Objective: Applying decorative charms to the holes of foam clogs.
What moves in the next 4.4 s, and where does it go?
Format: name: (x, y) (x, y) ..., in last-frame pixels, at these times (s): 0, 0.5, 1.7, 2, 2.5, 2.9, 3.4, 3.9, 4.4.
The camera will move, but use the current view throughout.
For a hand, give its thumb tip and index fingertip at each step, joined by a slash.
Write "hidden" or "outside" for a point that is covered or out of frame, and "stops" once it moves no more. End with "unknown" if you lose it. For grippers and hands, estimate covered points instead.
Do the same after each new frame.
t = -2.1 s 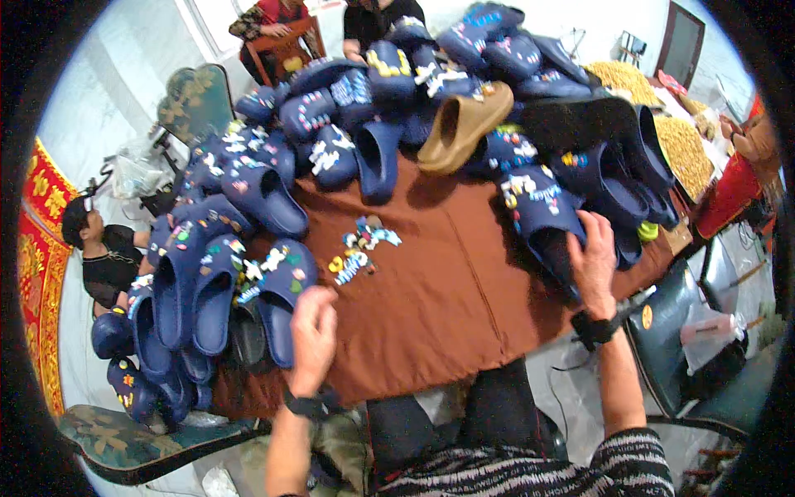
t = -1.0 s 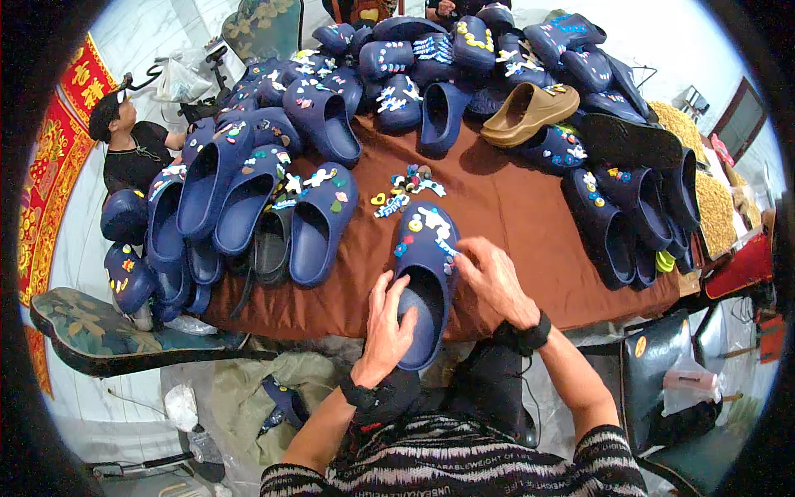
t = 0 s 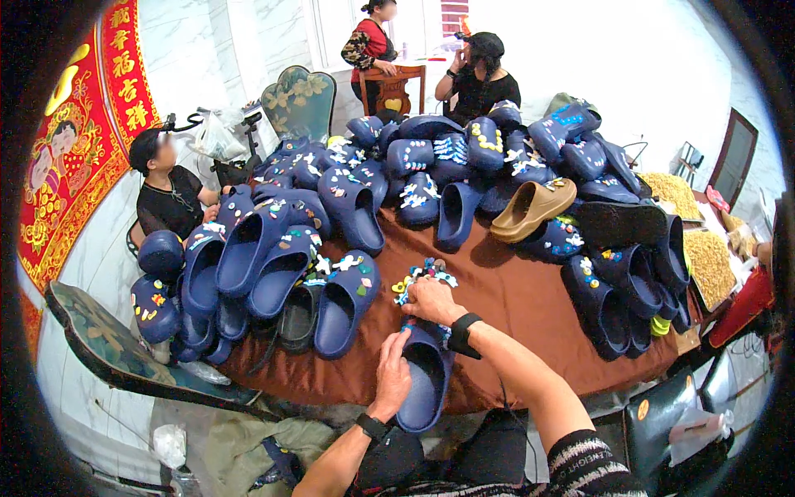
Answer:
round yellow charm: (423, 295) (420, 288) (386, 280) stops
right hand: (405, 307)/(415, 299) (421, 298)/(423, 296) (413, 311)/(417, 298) (407, 298)/(405, 292) (420, 294)/(423, 288) (424, 296)/(426, 289) (441, 263)/(437, 264) (425, 304)/(430, 300) (455, 308)/(453, 305)

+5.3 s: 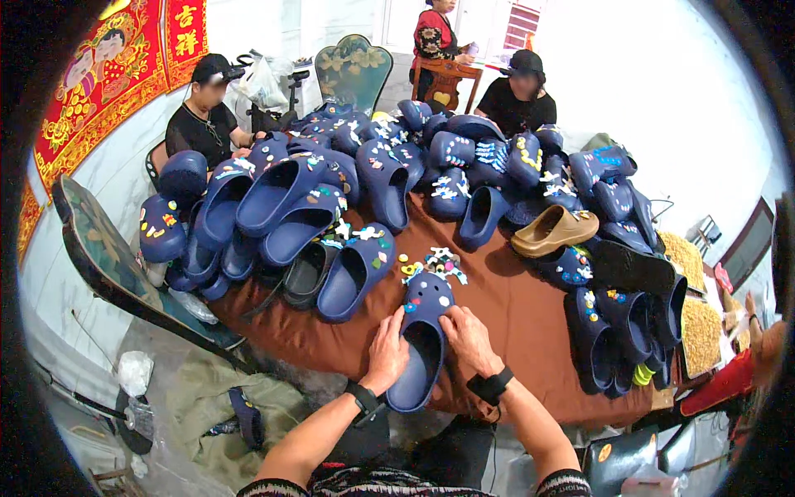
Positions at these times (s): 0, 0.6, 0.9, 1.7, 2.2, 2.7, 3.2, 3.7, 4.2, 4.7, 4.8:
blue flower charm: (410, 307) (410, 307) (410, 307) (410, 307) (410, 307) (404, 309) (404, 306) (445, 264) hidden hidden hidden
small blue and white round charm: hidden hidden hidden (452, 338) (474, 318) (494, 297) stops
right hand: (443, 320)/(447, 317) (447, 317)/(451, 319) (445, 324)/(449, 325) (457, 327)/(457, 329) (443, 276)/(445, 268) (401, 311)/(406, 303) (403, 303)/(403, 298) (447, 265)/(445, 264) (445, 302)/(435, 292) (445, 304)/(445, 297) (446, 304)/(446, 298)

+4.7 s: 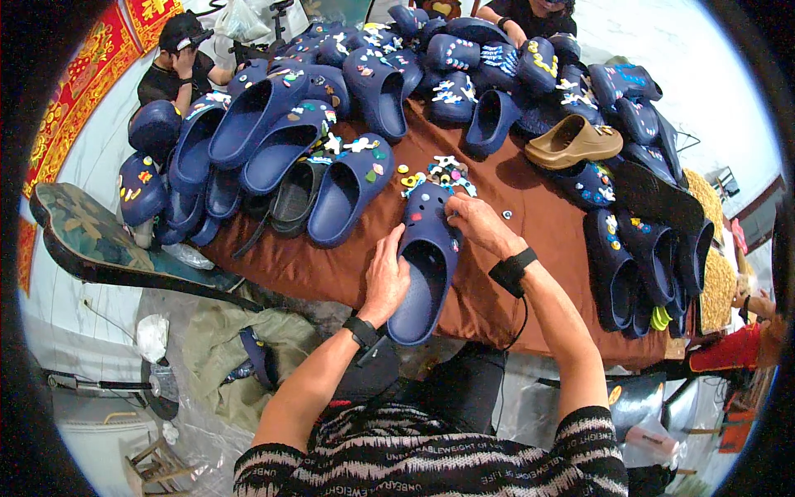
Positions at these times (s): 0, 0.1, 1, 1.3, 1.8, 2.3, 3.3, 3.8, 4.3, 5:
navy foam clog: (422, 261) (423, 261) (424, 260) (423, 261) (422, 267) (436, 277) stops
blue and white lettering charm: hidden hidden hidden hidden hidden (435, 192) (435, 192) (440, 187) (445, 183) (475, 226)
round yellow charm: (402, 169) (402, 169) (402, 169) (402, 169) (407, 174) (434, 186) (488, 210) stops
small blue and white round charm: (507, 215) (507, 215) (509, 214) (459, 179) hidden hidden hidden hidden hidden hidden
left hand: (401, 259)/(399, 226) (402, 260)/(400, 225) (399, 260)/(398, 225) (398, 265)/(395, 229) (399, 273)/(396, 235) (410, 281)/(411, 244) (411, 243)/(414, 224) (427, 179)/(429, 175) (435, 250)/(442, 239) (427, 266)/(431, 245)
right hand: (453, 222)/(452, 213) (453, 221)/(453, 214) (511, 214)/(511, 206) (462, 194)/(457, 190) (404, 193)/(400, 171) (457, 181)/(451, 173) (480, 241)/(480, 237) (443, 193)/(437, 185) (451, 191)/(450, 180) (472, 233)/(469, 235)

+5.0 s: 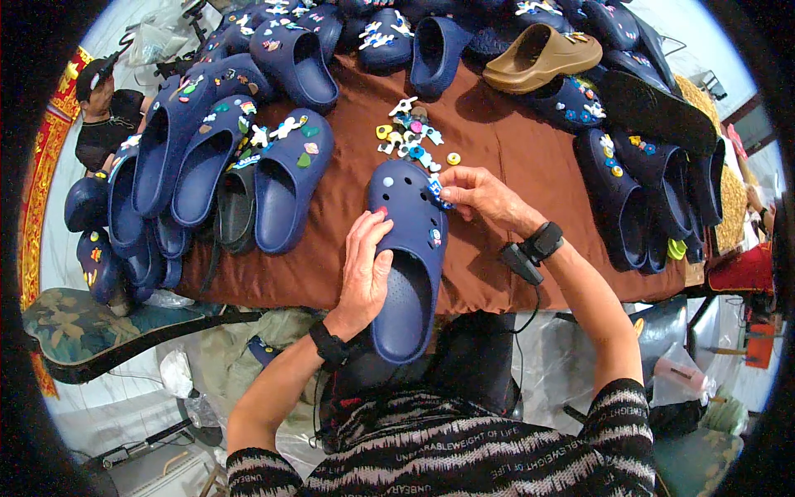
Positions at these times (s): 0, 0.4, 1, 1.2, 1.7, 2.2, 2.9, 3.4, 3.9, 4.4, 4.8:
blue and white lettering charm: (436, 189) (432, 210) (435, 223) (433, 232) (434, 230) (441, 235) (434, 222) (428, 227) (432, 223) stops
left hand: (390, 251)/(390, 223) (387, 251)/(389, 223) (383, 252)/(388, 224) (379, 253)/(382, 218) (376, 254)/(366, 210) (378, 250)/(373, 211) (374, 255)/(380, 215) (375, 256)/(380, 217) (374, 257)/(385, 220) stops
right hand: (439, 193)/(436, 195) (439, 216)/(442, 217) (440, 227)/(435, 228) (438, 241)/(433, 238) (436, 234)/(434, 241) (446, 236)/(441, 240) (438, 221)/(438, 225) (431, 231)/(450, 233) (432, 228)/(439, 211) (453, 157)/(455, 154) (445, 171)/(449, 172)

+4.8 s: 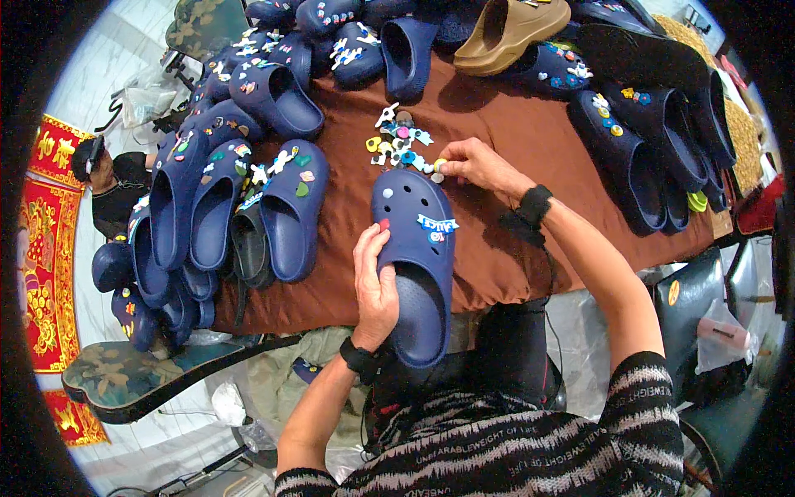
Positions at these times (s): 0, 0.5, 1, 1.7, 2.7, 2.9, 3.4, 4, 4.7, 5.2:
round yellow charm: (440, 165) (424, 196) (418, 207) stops
blue flower charm: hidden hidden hidden (406, 159) (403, 191) (407, 189) (407, 191) (406, 178) (406, 166) (404, 177)
right hand: (439, 170)/(444, 170) (423, 197)/(435, 198) (420, 209)/(443, 195) (414, 166)/(412, 155) (403, 186)/(417, 186) (410, 192)/(426, 188) (410, 192)/(435, 172) (409, 184)/(420, 175) (428, 160)/(402, 166) (413, 170)/(418, 173)

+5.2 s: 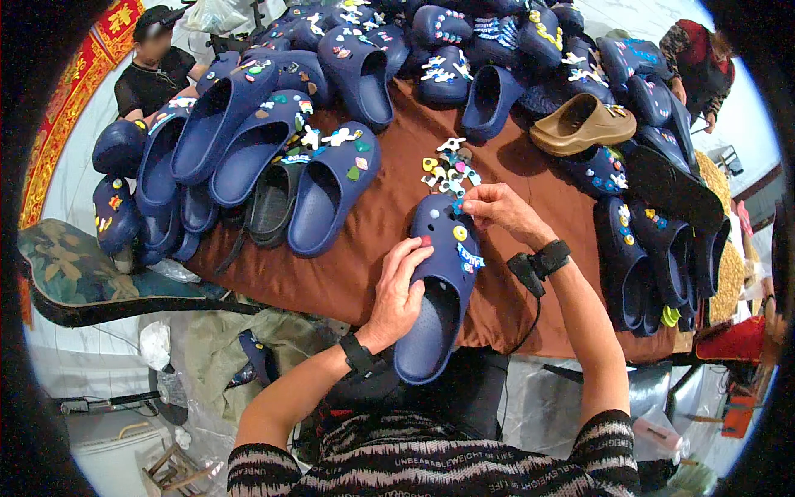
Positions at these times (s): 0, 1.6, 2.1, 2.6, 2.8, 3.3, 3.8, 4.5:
right hand: (464, 203)/(464, 207) (438, 215)/(449, 206) (438, 207)/(459, 216) (488, 178)/(491, 177) (467, 169)/(469, 163) (458, 174)/(462, 167) (464, 175)/(462, 160) (473, 183)/(479, 176)

